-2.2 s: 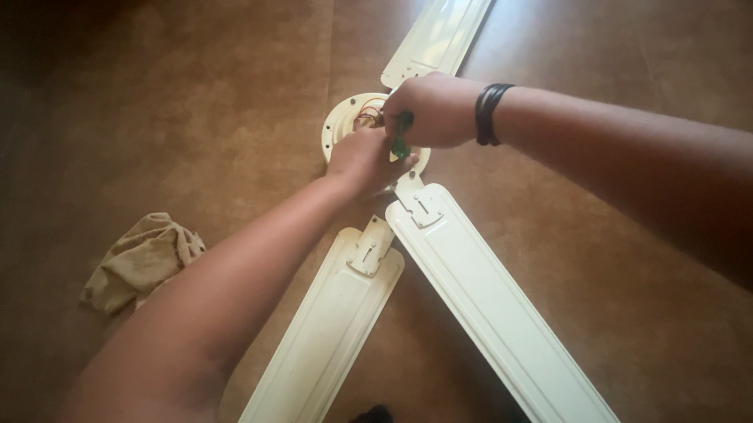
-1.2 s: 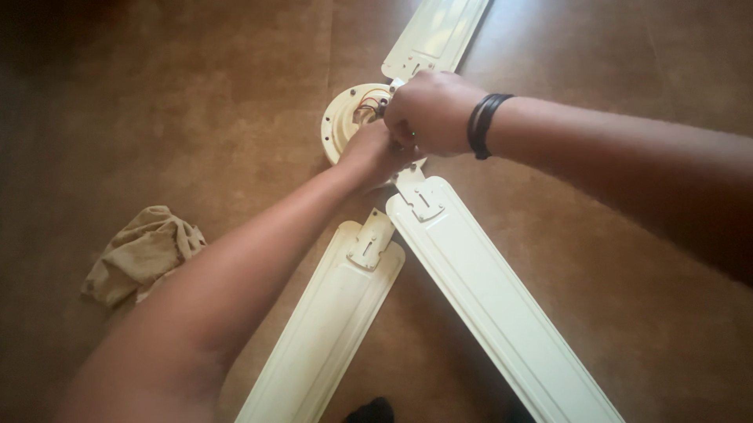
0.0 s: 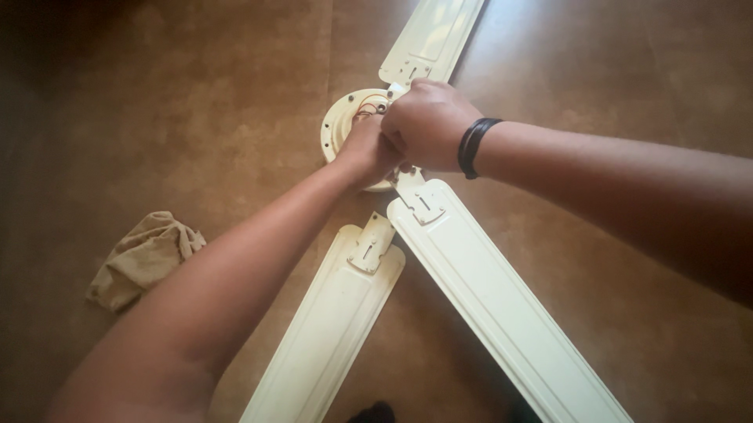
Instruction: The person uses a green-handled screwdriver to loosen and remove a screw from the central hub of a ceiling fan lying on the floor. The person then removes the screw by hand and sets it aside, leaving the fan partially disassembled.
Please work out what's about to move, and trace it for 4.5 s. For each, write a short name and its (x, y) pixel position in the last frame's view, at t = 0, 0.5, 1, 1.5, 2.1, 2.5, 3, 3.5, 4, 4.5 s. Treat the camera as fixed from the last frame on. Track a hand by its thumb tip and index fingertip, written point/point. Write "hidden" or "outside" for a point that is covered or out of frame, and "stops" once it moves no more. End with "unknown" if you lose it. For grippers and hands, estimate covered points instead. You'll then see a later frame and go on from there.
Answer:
green-handled screwdriver: hidden hidden (398, 165) (398, 166) (396, 131) (394, 136) (401, 141) stops
left hand: (412, 148)/(408, 159) (408, 152)/(399, 144) (410, 152)/(401, 143) (408, 149)/(403, 143) (401, 150)/(394, 139) (409, 151)/(405, 134) (412, 160)/(404, 137) (410, 158)/(408, 146) (411, 155)/(409, 139) (409, 154)/(409, 139)
right hand: (412, 144)/(405, 149) (412, 145)/(404, 149) (410, 139)/(403, 146) (410, 140)/(403, 145) (381, 147)/(374, 120) (373, 109)/(410, 116) (393, 125)/(393, 121) (400, 129)/(394, 112) (412, 118)/(399, 121) (430, 117)/(414, 134)

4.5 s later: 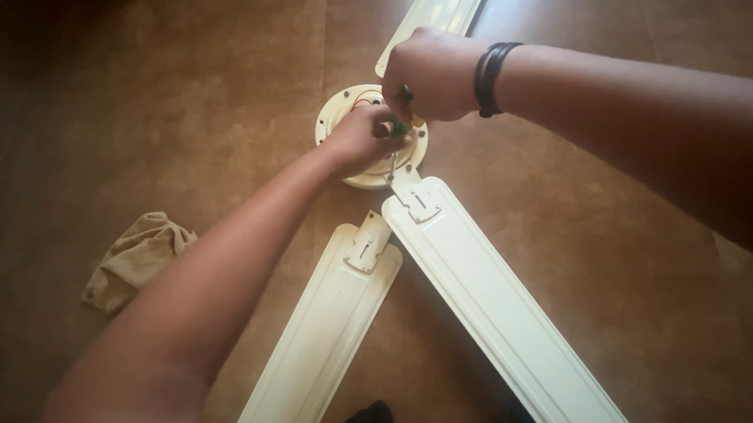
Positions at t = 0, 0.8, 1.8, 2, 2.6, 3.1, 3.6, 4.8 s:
green-handled screwdriver: (399, 126) (397, 127) (397, 136) (394, 129) (399, 131) (392, 144) (391, 125) (397, 128)
left hand: (407, 144)/(406, 129) (406, 152)/(400, 136) (420, 151)/(404, 129) (419, 148)/(405, 126) (412, 146)/(411, 133) (410, 145)/(415, 125) (405, 142)/(393, 125) (403, 151)/(406, 128)
right hand: (427, 104)/(412, 121) (406, 132)/(389, 136) (406, 126)/(394, 112) (403, 121)/(393, 112) (416, 113)/(392, 135) (394, 150)/(418, 136) (384, 147)/(382, 106) (409, 115)/(392, 115)

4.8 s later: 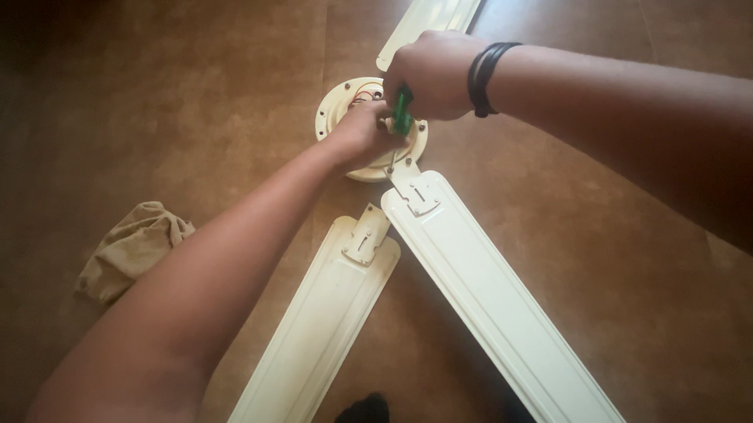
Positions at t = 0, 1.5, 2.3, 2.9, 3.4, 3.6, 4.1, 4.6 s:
right hand: (414, 107)/(397, 108) (402, 106)/(406, 109) (426, 106)/(394, 119) (422, 115)/(403, 124) (418, 122)/(402, 124) (387, 112)/(408, 98) (386, 87)/(410, 103) (412, 111)/(426, 114)

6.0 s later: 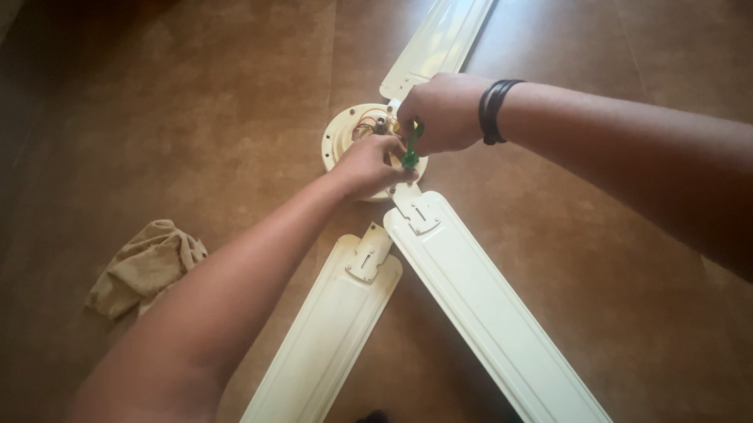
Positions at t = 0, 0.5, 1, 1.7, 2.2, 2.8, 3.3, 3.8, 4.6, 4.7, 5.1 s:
right hand: (418, 150)/(412, 139) (420, 149)/(414, 143) (418, 148)/(414, 143) (420, 147)/(412, 142) (421, 147)/(412, 142) (422, 148)/(414, 144) (418, 141)/(404, 151) (425, 144)/(417, 156) (429, 139)/(417, 154) stops

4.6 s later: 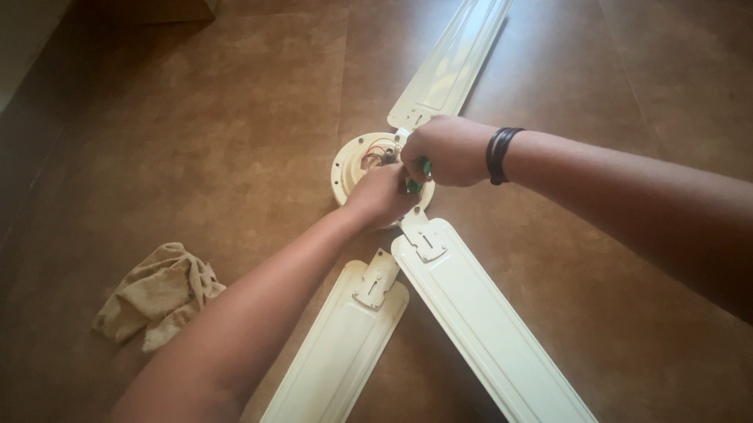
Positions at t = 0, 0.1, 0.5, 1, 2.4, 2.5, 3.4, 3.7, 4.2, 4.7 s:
right hand: (437, 168)/(426, 181) (439, 167)/(424, 181) (440, 167)/(422, 183) (405, 130)/(422, 139) (442, 167)/(425, 173) (428, 164)/(411, 160) (437, 158)/(428, 166) (438, 164)/(425, 168) (449, 161)/(427, 163) (409, 139)/(434, 155)

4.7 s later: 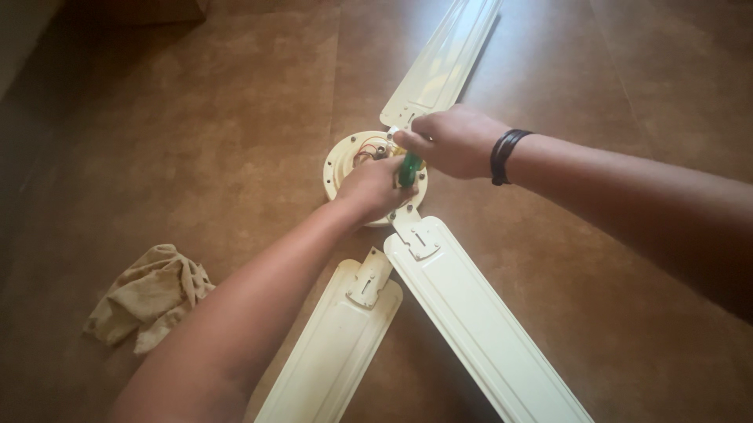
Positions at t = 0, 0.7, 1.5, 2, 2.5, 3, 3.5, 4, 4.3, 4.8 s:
green-handled screwdriver: (407, 175) (411, 185) (413, 183) (413, 187) (412, 193) (413, 197) (416, 198) (412, 191) stops
left hand: (415, 192)/(407, 175) (416, 202)/(409, 186) (420, 202)/(412, 187) (415, 206)/(412, 191) (416, 206)/(419, 185) (416, 206)/(419, 184) (417, 207)/(418, 185) (416, 207)/(414, 184) (416, 208)/(413, 191) (416, 202)/(415, 187)
right hand: (398, 136)/(424, 152) (411, 161)/(422, 165) (426, 174)/(417, 168) (427, 170)/(418, 175) (399, 175)/(420, 173) (418, 188)/(418, 176) (412, 188)/(416, 170) (406, 171)/(421, 174) (423, 189)/(412, 183) (430, 180)/(417, 184)

